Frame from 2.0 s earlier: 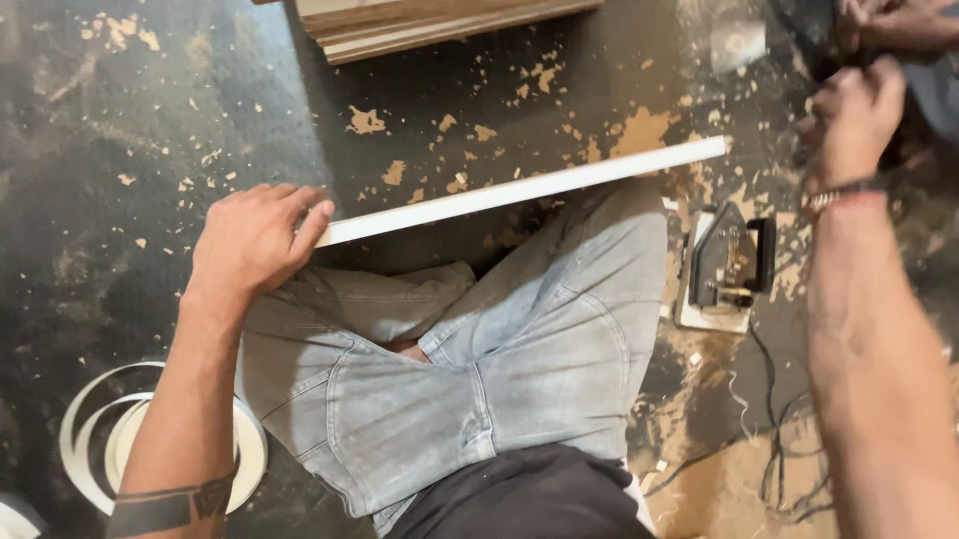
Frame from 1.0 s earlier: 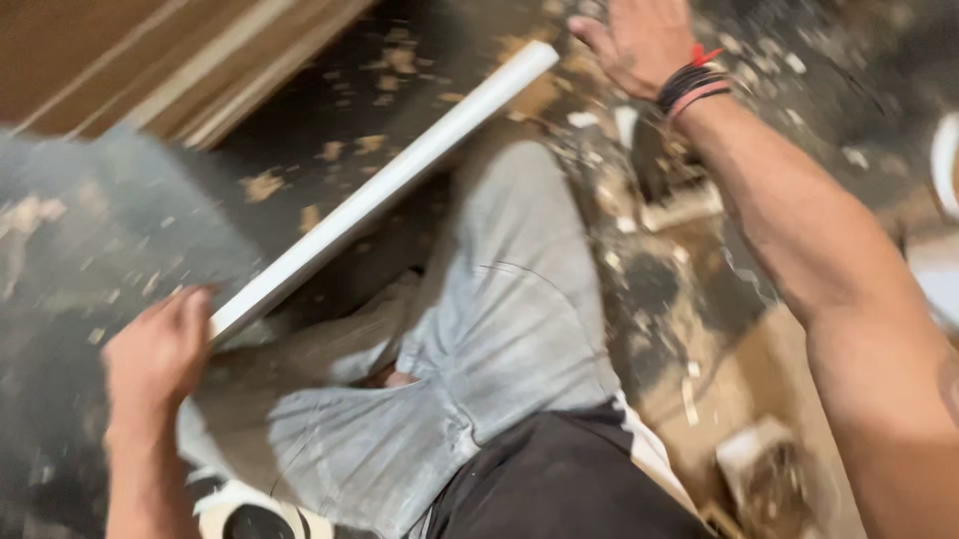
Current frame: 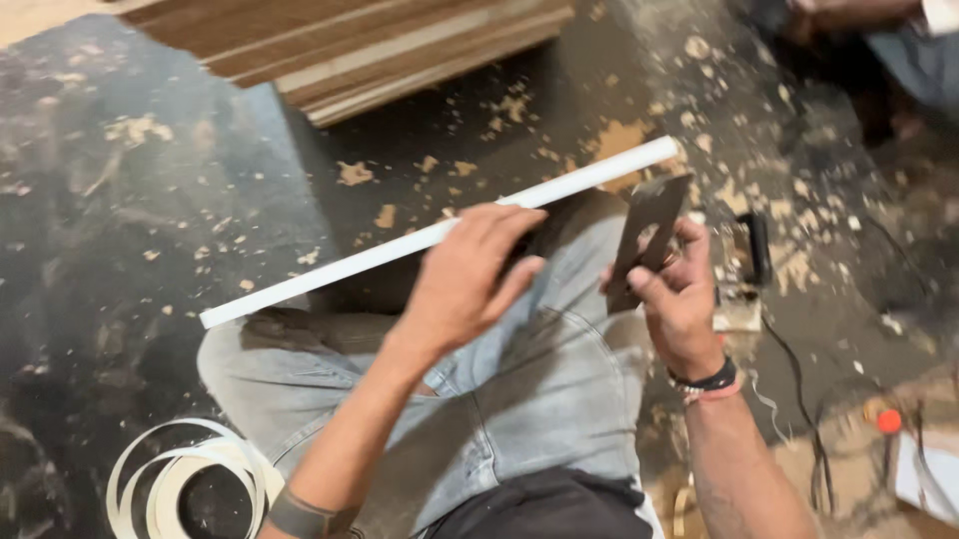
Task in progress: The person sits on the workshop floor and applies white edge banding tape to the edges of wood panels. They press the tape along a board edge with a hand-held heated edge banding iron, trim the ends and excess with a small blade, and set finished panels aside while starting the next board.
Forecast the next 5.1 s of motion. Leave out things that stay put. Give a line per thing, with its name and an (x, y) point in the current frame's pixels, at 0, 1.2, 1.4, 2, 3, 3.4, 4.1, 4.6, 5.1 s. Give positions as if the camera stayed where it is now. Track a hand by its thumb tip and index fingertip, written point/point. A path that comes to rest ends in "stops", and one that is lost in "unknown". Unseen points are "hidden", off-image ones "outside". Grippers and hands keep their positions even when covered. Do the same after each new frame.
white marble-patterned wood panel: (435, 240) (476, 228) (478, 229) (400, 264) (423, 237) (420, 242) (406, 242) stops
flat metal trimming blade: (647, 240) (393, 173) (396, 167) (548, 116) hidden hidden (675, 76) (667, 74) (659, 73)
left hand: (539, 266)/(536, 215) (501, 201)/(521, 194) (499, 197)/(522, 191) (643, 159)/(633, 157) (303, 184)/(264, 145) (176, 295)/(246, 276) (185, 281)/(249, 267) stops
right hand: (633, 276)/(665, 229) (676, 162)/(646, 150) (674, 162)/(643, 152) (659, 172)/(646, 151) (588, 111)/(559, 102) (605, 161)/(561, 164) (598, 158)/(568, 159) (584, 159)/(559, 161) (583, 164)/(554, 164)

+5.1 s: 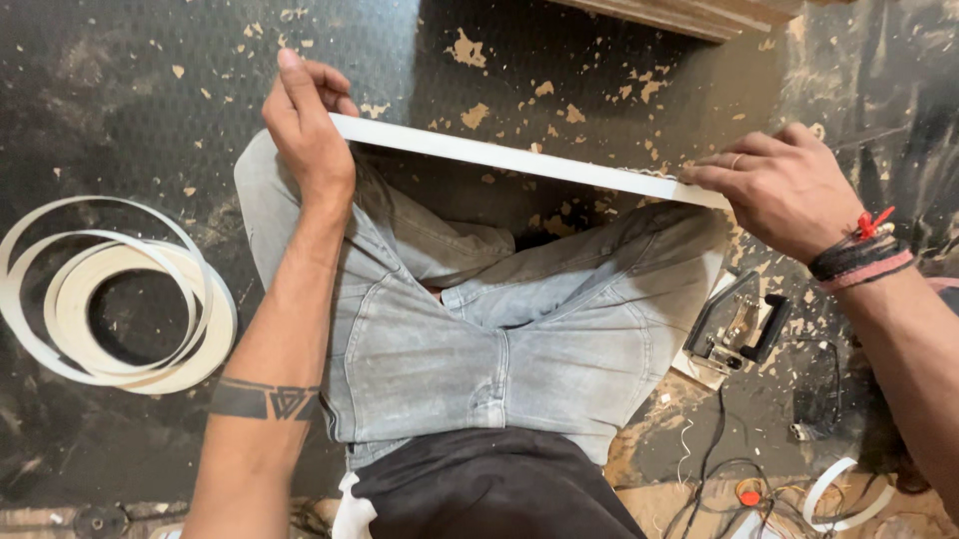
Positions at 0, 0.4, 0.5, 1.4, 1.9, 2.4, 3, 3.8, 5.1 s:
white marble-patterned wood panel: (524, 162) (521, 162) (518, 160) (533, 176) (553, 171) (656, 171) outside (914, 192) hidden
flat metal trimming blade: (850, 150) (845, 145) (836, 136) (431, 14) (631, 184) (744, 189) (834, 161) (828, 171) hidden
left hand: (281, 59)/(340, 91) (287, 57)/(342, 89) (287, 59)/(343, 89) (249, 71)/(307, 29) (386, 158)/(397, 129) (441, 164)/(439, 137) (580, 191)/(586, 154) (464, 242)/(463, 227) (230, 273)/(183, 248)
right hand: (714, 187)/(684, 170) (710, 182)/(680, 171) (707, 185)/(676, 172) (336, 88)/(334, 88) (617, 201)/(634, 146) (717, 203)/(758, 171) (816, 172)/(865, 152) (817, 178)/(857, 155) unknown

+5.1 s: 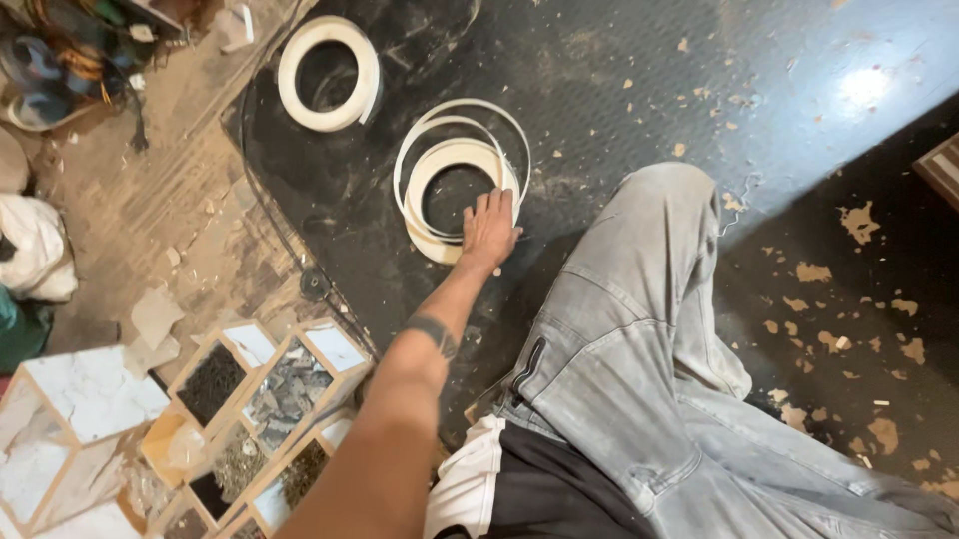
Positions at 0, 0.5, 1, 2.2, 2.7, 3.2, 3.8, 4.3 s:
wood panel with a long narrow edge: hidden hidden outside (879, 400) (874, 382) (862, 387) (906, 430) (895, 421)
coil of white edge banding tape: (462, 187) (475, 194) (518, 225) (590, 272) (630, 304) (633, 308) (688, 333) (660, 319)
left hand: (522, 228)/(516, 191) (586, 212)/(579, 197) (682, 473)/(708, 454) (745, 263)/(769, 238) (735, 256)/(766, 214) outside outside outside

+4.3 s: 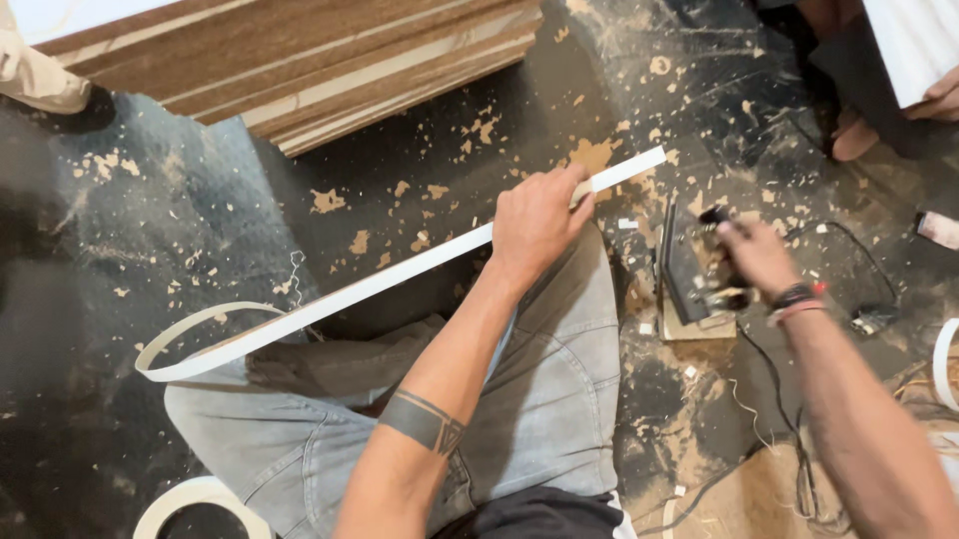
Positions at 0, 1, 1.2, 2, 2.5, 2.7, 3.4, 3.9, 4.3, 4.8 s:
wood panel with a long narrow edge: (427, 260) (387, 276) (378, 278) (412, 261) (392, 264) (406, 259) (333, 292) (361, 280) (376, 274) (343, 296)
coil of white edge banding tape: (202, 515) outside outside outside outside outside outside outside outside outside
metal iron with black handle: (704, 266) (552, 182) (552, 180) (515, 203) (466, 215) (610, 152) (361, 270) (456, 222) (684, 136) (304, 296)
left hand: (593, 196)/(581, 184) (510, 228)/(489, 225) (499, 228)/(474, 231) (470, 242)/(455, 235) (387, 275)/(366, 267) (389, 277)/(368, 268) (346, 295)/(323, 281) (280, 323)/(255, 309) (279, 328)/(257, 313) (268, 320)/(255, 309)
right hand: (717, 218)/(716, 224) (560, 122)/(584, 110) (560, 123)/(583, 105) (534, 150)/(552, 129) (488, 173)/(492, 152) (642, 95)/(645, 81) (371, 229)/(384, 207) (489, 181)/(495, 166) (714, 73)/(727, 92) (315, 246)/(336, 232)

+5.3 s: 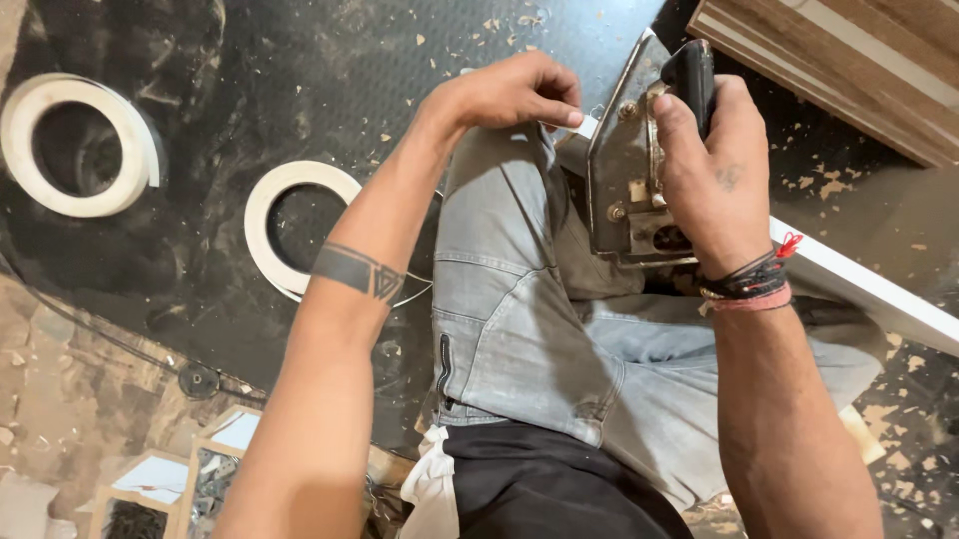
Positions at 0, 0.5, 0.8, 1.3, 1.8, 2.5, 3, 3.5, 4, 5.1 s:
wood panel with a long narrow edge: (787, 244) (786, 241) (787, 245) (786, 244) (728, 210) (843, 281) (872, 294) (779, 267) (801, 261) (762, 241)
metal iron with black handle: (644, 157) (623, 146) (625, 151) (629, 155) (799, 236) (902, 451) (821, 460) stops
left hand: (577, 123)/(566, 123) (578, 105)/(563, 106) (581, 116)/(573, 114) (480, 86)/(471, 55) (590, 153)/(609, 111) (559, 159)/(576, 126) (670, 227)/(695, 194) (682, 226)/(684, 198) (680, 222)/(678, 192) (637, 127)/(643, 86)
right hand: (663, 95)/(680, 105) (653, 82)/(670, 93) (655, 90)/(675, 97) (649, 88)/(674, 95) (840, 199)/(845, 206) (923, 428)/(930, 427) (937, 402)/outside outside (785, 230)/(801, 200) (832, 260)/(820, 210)

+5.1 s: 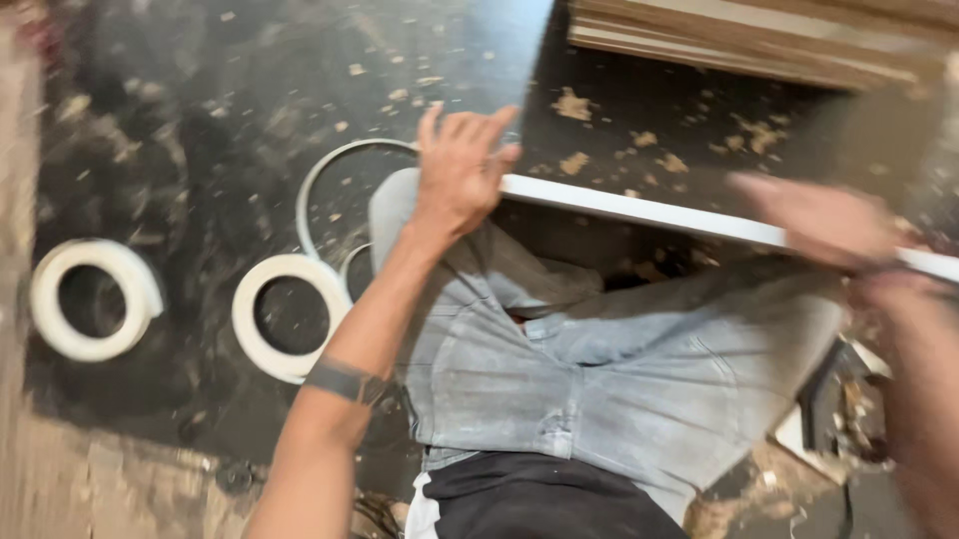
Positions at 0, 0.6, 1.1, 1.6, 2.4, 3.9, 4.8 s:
wood panel with a long narrow edge: (667, 217) (681, 227) (691, 228) (712, 230) (676, 234) (709, 234) (706, 232)
left hand: (516, 150)/(513, 112) (527, 154)/(516, 121) (673, 174)/(631, 165) (497, 129)/(500, 141) (506, 137)/(504, 154) (647, 246)/(675, 194) (486, 203)/(486, 143)
right hand: (756, 212)/(730, 168) outside/(923, 229) outside/(943, 219) (551, 161)/(575, 163) outside (705, 356)/(707, 356) (715, 333)/(728, 329)

